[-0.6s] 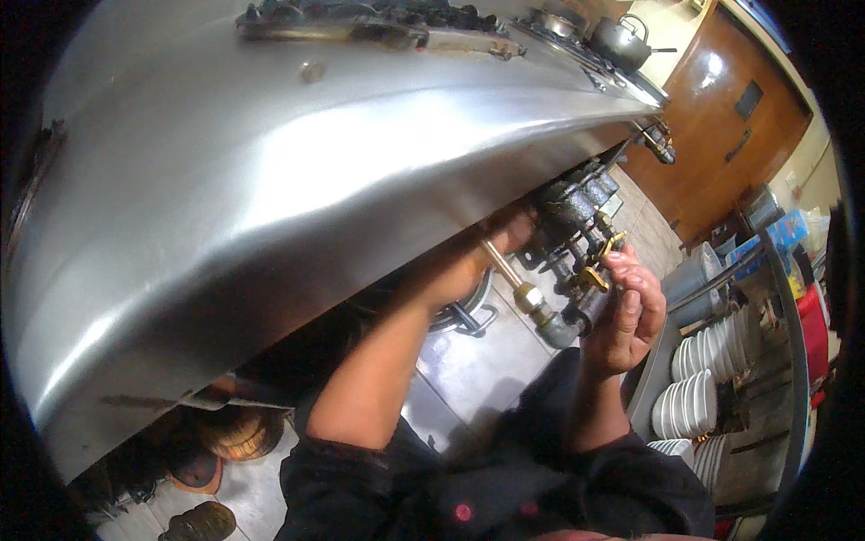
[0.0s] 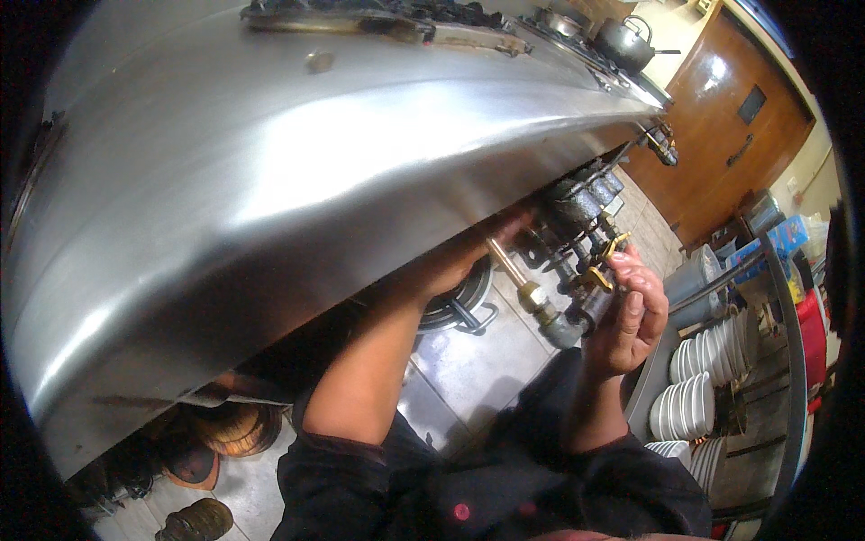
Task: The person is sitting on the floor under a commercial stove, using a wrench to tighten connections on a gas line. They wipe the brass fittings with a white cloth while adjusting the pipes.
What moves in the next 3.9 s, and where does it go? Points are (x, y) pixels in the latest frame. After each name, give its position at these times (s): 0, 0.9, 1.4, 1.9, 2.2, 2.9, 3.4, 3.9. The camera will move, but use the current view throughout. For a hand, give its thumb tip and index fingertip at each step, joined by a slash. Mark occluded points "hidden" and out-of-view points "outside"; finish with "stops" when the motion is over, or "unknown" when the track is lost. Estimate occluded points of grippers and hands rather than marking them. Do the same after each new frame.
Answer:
small white cloth: hidden hidden (656, 288) (556, 300) (542, 301) (546, 316) (575, 315) (572, 317)
thin metal wire tool: hidden hidden hidden hidden (538, 280) (536, 290) (556, 287) (551, 296)
left hand: (511, 225)/(516, 208) (472, 194)/(508, 186) (486, 211)/(492, 214) (538, 289)/(538, 287) (535, 294)/(530, 284) (525, 294)/(521, 292) (528, 285)/(526, 286) (527, 287)/(527, 290)

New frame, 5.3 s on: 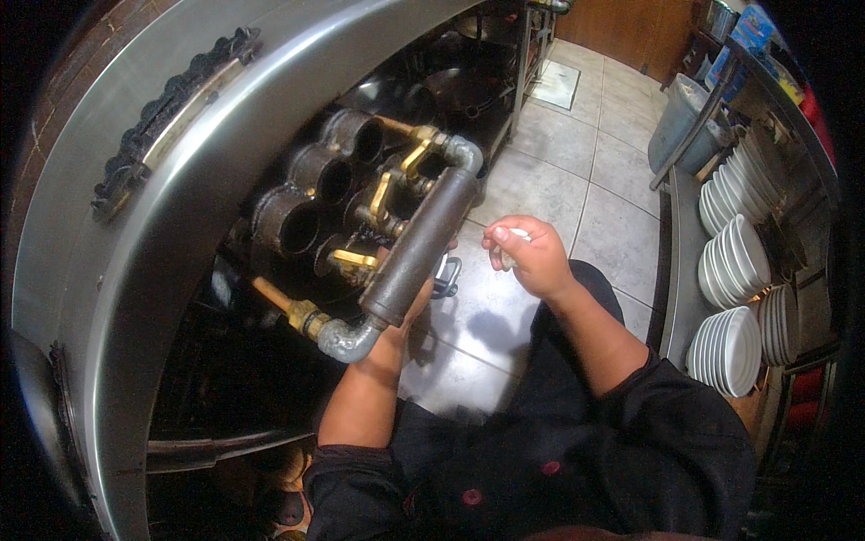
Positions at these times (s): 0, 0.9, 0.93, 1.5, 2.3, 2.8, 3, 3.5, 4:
small white cloth: (512, 248) (507, 251) (503, 254) (506, 248) (491, 252) (522, 226) (567, 82) (474, 223) hidden
left hand: (438, 238)/(437, 237) (430, 232)/(437, 222) (434, 233)/(439, 222) (479, 252)/(468, 240) (464, 277)/(458, 277) (447, 259)/(448, 249) (338, 223)/(337, 216) (347, 194)/(343, 186) (293, 204)/(317, 173)
right hand: (499, 231)/(486, 234) (504, 232)/(490, 226) (500, 233)/(487, 227) (500, 219)/(494, 220) (474, 251)/(473, 256) (504, 226)/(496, 215) (533, 83)/(527, 29) (467, 218)/(432, 179) (462, 244)/(436, 212)

